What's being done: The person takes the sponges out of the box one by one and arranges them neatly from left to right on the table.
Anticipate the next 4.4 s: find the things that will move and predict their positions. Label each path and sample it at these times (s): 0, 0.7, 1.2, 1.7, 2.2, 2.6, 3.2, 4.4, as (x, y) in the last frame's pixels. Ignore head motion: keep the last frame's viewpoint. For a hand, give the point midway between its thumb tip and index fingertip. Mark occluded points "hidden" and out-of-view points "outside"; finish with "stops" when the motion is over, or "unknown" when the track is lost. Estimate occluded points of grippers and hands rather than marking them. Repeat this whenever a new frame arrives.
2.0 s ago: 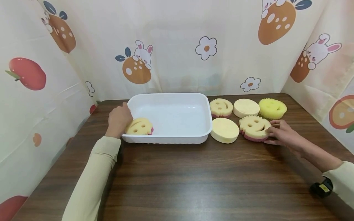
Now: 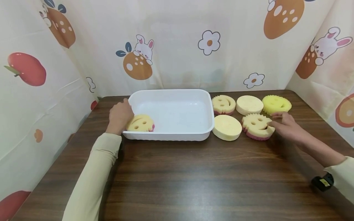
right hand: (273, 117) (270, 113) (262, 109) (251, 108) (246, 107) (241, 104) (234, 102) (217, 96)

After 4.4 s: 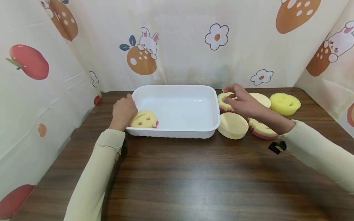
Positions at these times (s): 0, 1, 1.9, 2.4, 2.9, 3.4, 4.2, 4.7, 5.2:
right hand: (224, 94) (218, 90) (210, 86) (204, 83) (199, 80) (195, 78) (189, 76) (184, 74) (178, 72)

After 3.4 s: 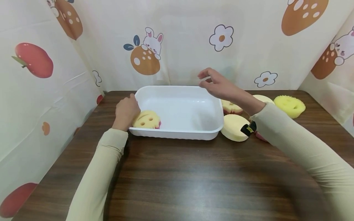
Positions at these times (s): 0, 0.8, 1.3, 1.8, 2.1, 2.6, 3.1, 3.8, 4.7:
right hand: (199, 79) (193, 77) (188, 74) (182, 73) (180, 74) (176, 76) (171, 78) (165, 83) (160, 88)

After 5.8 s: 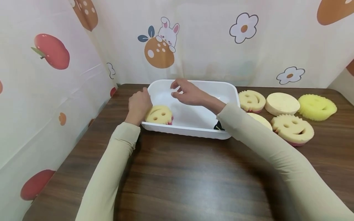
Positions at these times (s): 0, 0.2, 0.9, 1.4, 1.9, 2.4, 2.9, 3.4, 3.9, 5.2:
right hand: (171, 91) (171, 92) (170, 95) (169, 97) (166, 100) (165, 102) (165, 107) (164, 109) stops

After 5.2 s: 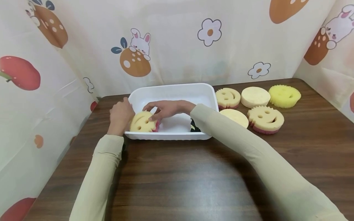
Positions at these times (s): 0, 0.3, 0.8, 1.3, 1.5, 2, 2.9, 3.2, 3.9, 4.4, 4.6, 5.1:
yellow and pink smiley sponge: (144, 123) (145, 122) (148, 119) (150, 114) (150, 110) (151, 103) (169, 93) (177, 88) (187, 85) (200, 83) (207, 83) (220, 83)
right hand: (145, 117) (147, 116) (149, 112) (152, 104) (154, 100) (156, 93) (174, 79) (183, 75) (193, 72) (207, 70) (213, 71) (226, 73)

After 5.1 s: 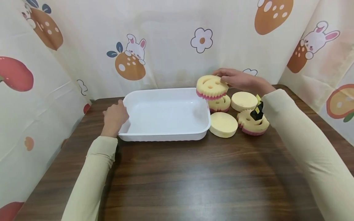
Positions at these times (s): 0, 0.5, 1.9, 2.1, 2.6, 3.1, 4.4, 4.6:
yellow and pink smiley sponge: (212, 87) (227, 88) (267, 98) (272, 99) (281, 104) (286, 110) (285, 117) (284, 118)
right hand: (217, 78) (233, 78) (268, 87) (273, 89) (283, 96) (289, 101) (287, 108) (286, 109)

